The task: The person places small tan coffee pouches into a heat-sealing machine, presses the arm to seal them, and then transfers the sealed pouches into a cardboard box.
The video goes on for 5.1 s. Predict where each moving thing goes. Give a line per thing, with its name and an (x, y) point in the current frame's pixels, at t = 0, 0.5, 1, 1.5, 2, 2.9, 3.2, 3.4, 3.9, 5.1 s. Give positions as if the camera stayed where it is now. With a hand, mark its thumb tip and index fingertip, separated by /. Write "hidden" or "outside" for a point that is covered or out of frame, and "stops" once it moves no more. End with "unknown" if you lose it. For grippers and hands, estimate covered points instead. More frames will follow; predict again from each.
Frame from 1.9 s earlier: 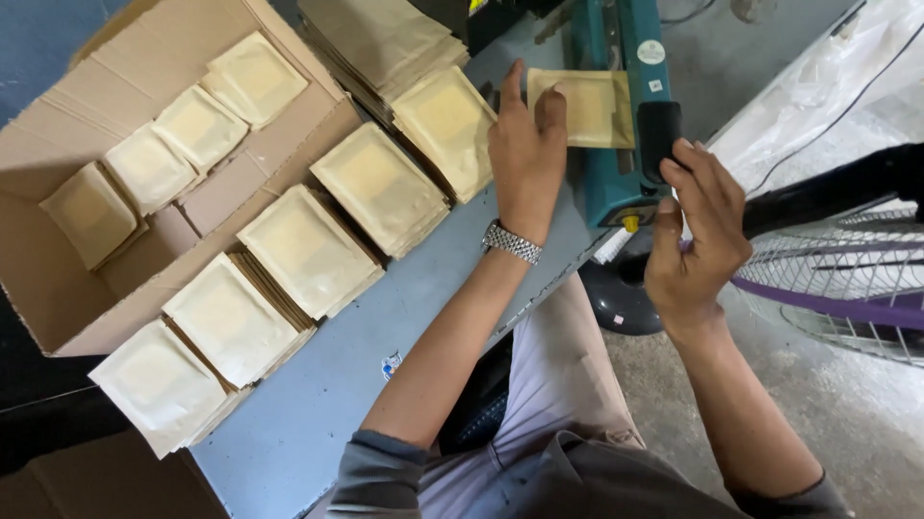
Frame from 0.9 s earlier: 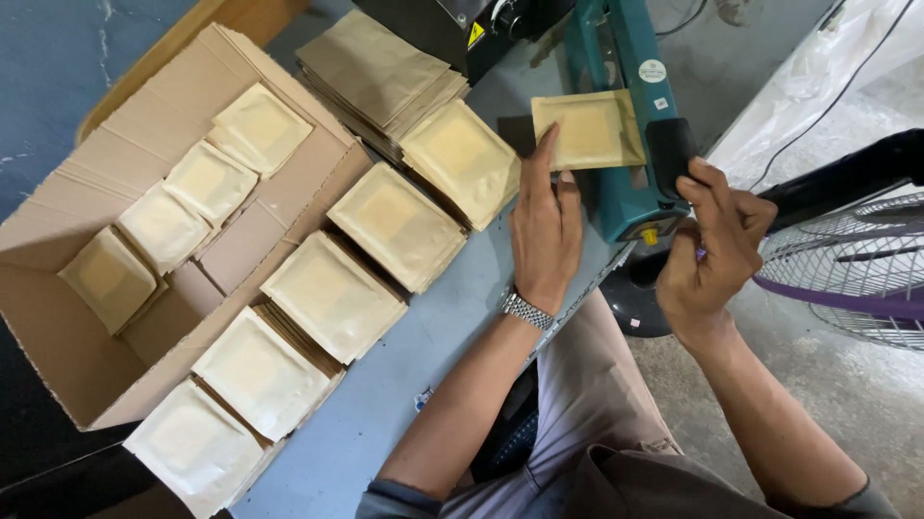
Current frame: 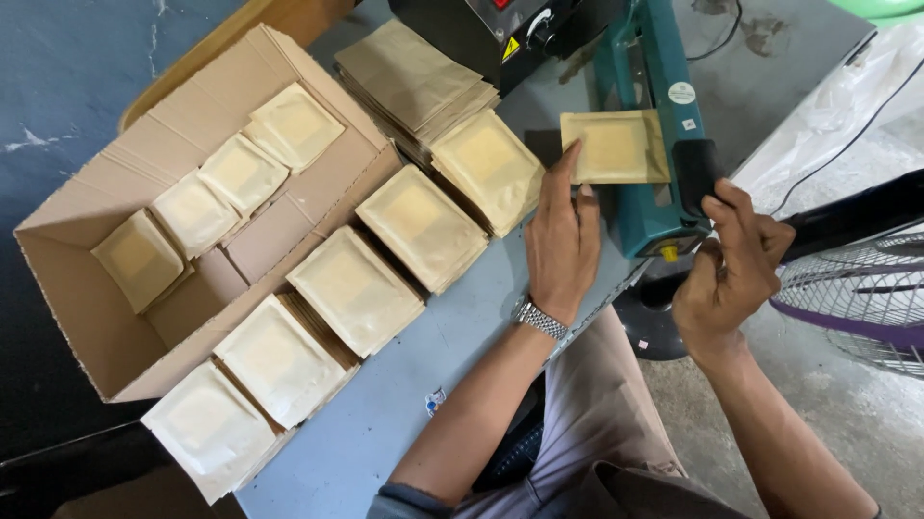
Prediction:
tan coffee pouch: (614, 147) (616, 146) (617, 156) (629, 169) (620, 149) (624, 136) (622, 137) (622, 136) (622, 136) (605, 155)
teal heat sealer arm with black handle: (684, 108) (689, 105) (692, 106) (719, 75) (710, 88) (692, 107) (689, 108) (691, 107) (690, 106) (715, 83)
left hand: (583, 188)/(578, 141) (581, 192)/(578, 143) (580, 191)/(583, 154) (607, 173)/(591, 159) (584, 129)/(572, 130) (589, 120)/(572, 95) (585, 118)/(571, 92) (586, 118)/(570, 92) (587, 120)/(571, 93) (576, 165)/(547, 152)
right hand: (721, 246)/(709, 202) (721, 248)/(709, 205) (724, 249)/(718, 205) (783, 179)/(768, 148) (769, 199)/(751, 174) (735, 227)/(718, 204) (730, 225)/(716, 205) (730, 226)/(718, 204) (729, 228)/(717, 206) (751, 222)/(775, 166)

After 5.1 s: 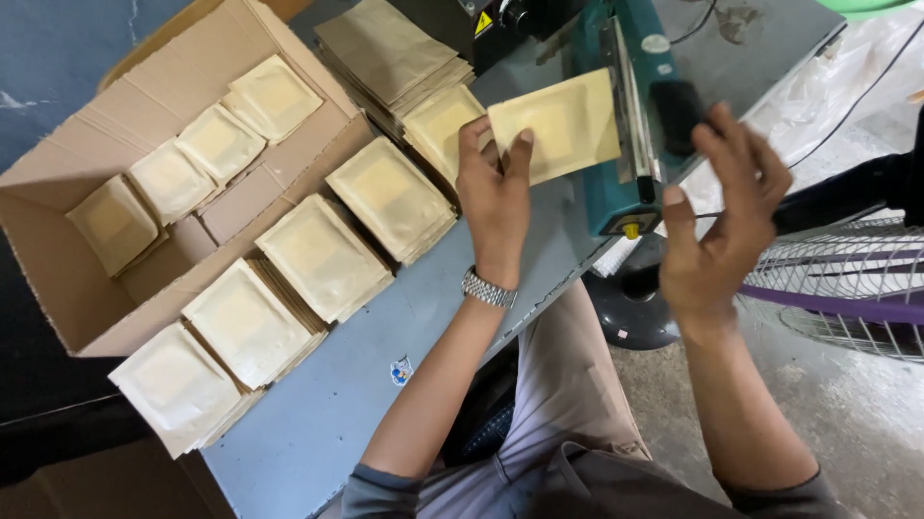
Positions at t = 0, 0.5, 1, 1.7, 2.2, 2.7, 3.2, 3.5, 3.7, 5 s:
tan coffee pouch: (556, 127) (457, 165) (288, 261) (291, 280) (294, 284) (278, 285) (241, 225) (232, 238) (201, 261) (288, 278)
left hand: (527, 135)/(502, 123) (432, 221)/(404, 226) (193, 244)/(238, 258) (199, 273)/(231, 287) (207, 280)/(237, 282) (161, 298)/(203, 292) (201, 287)/(215, 270) (185, 287)/(143, 264) (193, 315)/(166, 255) (191, 287)/(232, 288)
right hand: (673, 183)/(698, 132) (488, 172)/(494, 128) (228, 211)/(255, 222) (245, 239)/(264, 245) (252, 227)/(267, 243) (258, 248)/(294, 264) (227, 238)/(256, 246) (231, 272)/(243, 231) (222, 328)/(198, 256) (266, 226)/(284, 242)

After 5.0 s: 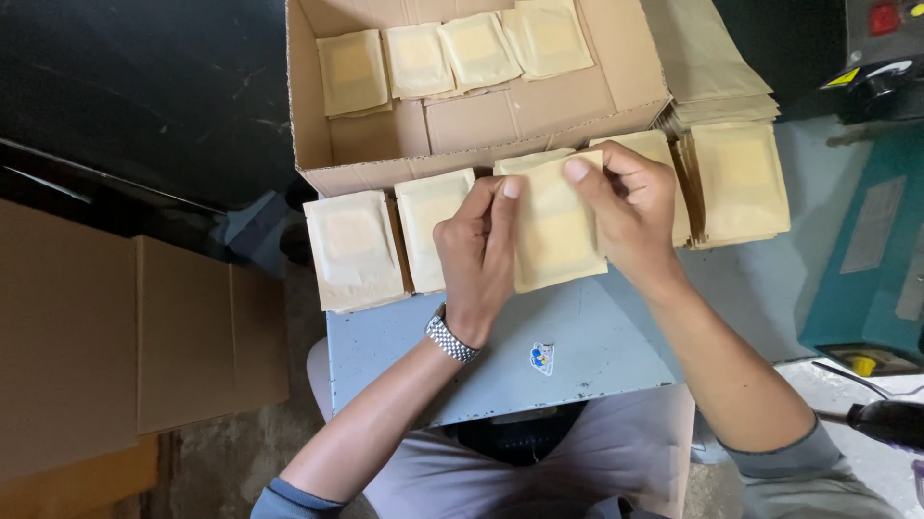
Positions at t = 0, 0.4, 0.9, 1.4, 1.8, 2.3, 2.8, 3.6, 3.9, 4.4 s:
tan coffee pouch: (553, 221) (545, 223) (555, 181) (555, 139) (560, 139) (621, 281) (659, 321) (653, 315) stops
left hand: (505, 184)/(524, 204) (481, 183)/(511, 200) (508, 189)/(530, 218) (539, 195)/(529, 179) (543, 197)/(527, 197) (606, 255)/(606, 249) (578, 227)/(573, 223) (334, 163)/(344, 145) (336, 167)/(331, 171) (332, 161)/(316, 189)
right hand: (579, 163)/(578, 187) (579, 166)/(583, 200) (597, 144)/(595, 192) (566, 170)/(580, 178) (565, 179)/(581, 156) (673, 265)/(643, 271) (686, 325)/(675, 309) (656, 183)/(650, 182) (512, 87)/(504, 84) (464, 98)/(454, 59)

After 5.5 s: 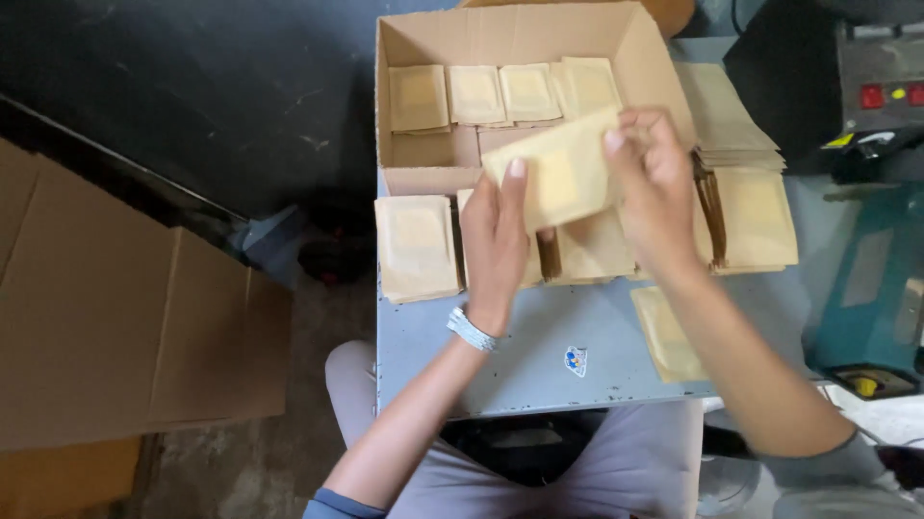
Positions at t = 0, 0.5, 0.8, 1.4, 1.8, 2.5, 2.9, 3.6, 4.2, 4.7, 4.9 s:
tan coffee pouch: (557, 170) (664, 273) (734, 278) (901, 299) (908, 274) (918, 267) (923, 262) stops
left hand: (508, 169)/(529, 185) (652, 256)/(632, 280) (725, 256)/(696, 271) (892, 262)/(887, 288) (913, 238)/(894, 262) outside/(895, 212) (913, 257)/(897, 216) (923, 255)/(910, 219) outside/(911, 222) stops
right hand: (614, 132)/(619, 119) (744, 235)/(727, 257) (861, 271)/(837, 259) outside outside outside outside outside stops

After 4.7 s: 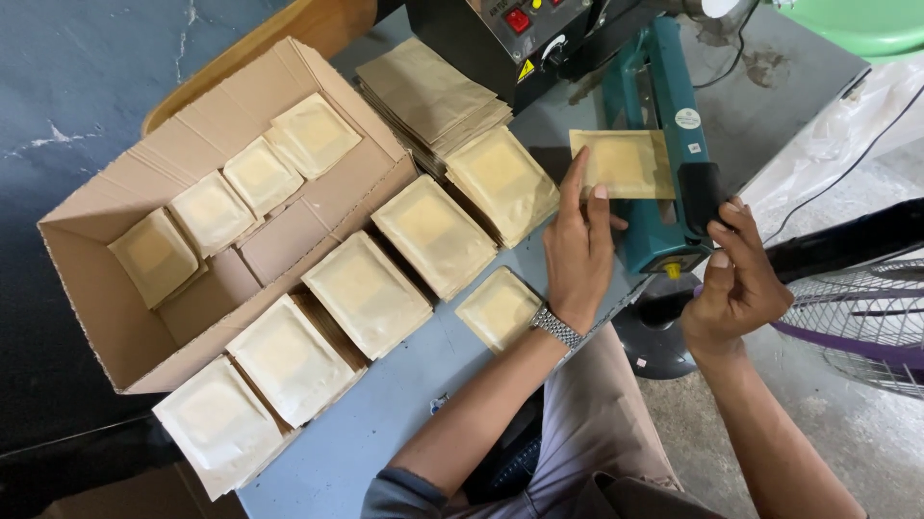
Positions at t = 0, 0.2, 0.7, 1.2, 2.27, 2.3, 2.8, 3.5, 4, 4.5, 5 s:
teal heat sealer arm with black handle: (690, 133) (691, 134) (693, 132) (702, 122) (719, 101) (720, 103) (701, 131) stops
left hand: (600, 189)/(587, 149) (604, 190)/(588, 149) (634, 203)/(601, 155) (591, 186)/(620, 162) (597, 154)/(585, 139) (599, 152)/(585, 136) (607, 149)/(573, 127) (605, 147)/(573, 127) (605, 149)/(572, 128) (605, 150)/(572, 127) (606, 157)/(570, 128)
right hand: (725, 247)/(716, 225) (726, 248)/(715, 226) (728, 255)/(717, 227) (745, 237)/(737, 211) (783, 193)/(773, 171) (781, 198)/(770, 175) (742, 239)/(731, 217) (741, 249)/(724, 222) stops

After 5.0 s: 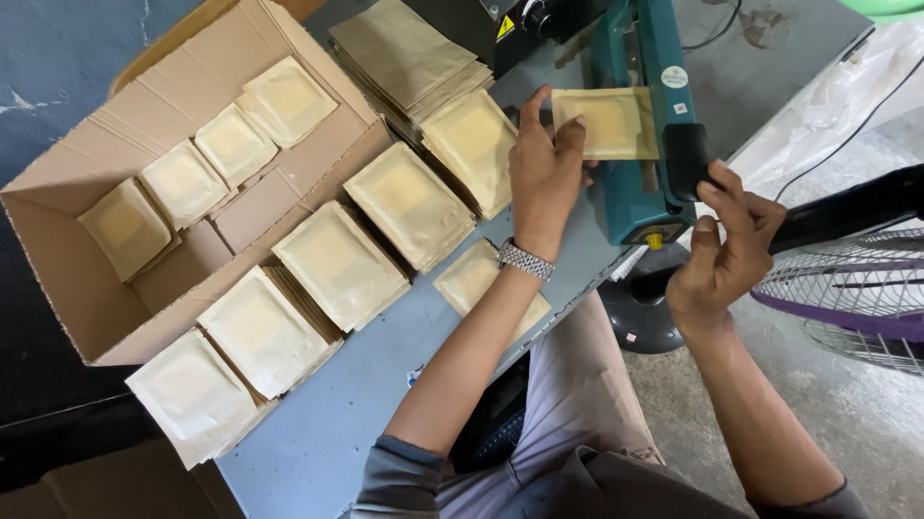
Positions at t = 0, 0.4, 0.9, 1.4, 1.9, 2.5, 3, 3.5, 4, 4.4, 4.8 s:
tan coffee pouch: (605, 124) (609, 129) (421, 181) (332, 273) (325, 284) (316, 299) (268, 299) (240, 235) (236, 228) (295, 228) (307, 290)
teal heat sealer arm with black handle: (677, 92) (687, 78) (680, 58) (680, 58) hidden hidden hidden hidden hidden hidden hidden
left hand: (579, 120)/(545, 90) (579, 134)/(541, 96) (421, 243)/(372, 238) (264, 267)/(287, 265) (252, 273)/(281, 283) (249, 285)/(276, 286) (165, 322)/(213, 312) (242, 287)/(279, 281) (258, 288)/(261, 274) (274, 293)/(296, 286) (251, 291)/(280, 287)
right hand: (710, 214)/(702, 188) (694, 216)/(737, 163) (505, 218)/(521, 156) (290, 249)/(308, 239) (288, 244)/(300, 246) (283, 252)/(283, 251) (306, 289)/(345, 298) (292, 228)/(336, 263) (287, 256)/(327, 274) (307, 213)/(320, 211) (327, 225)/(318, 244)

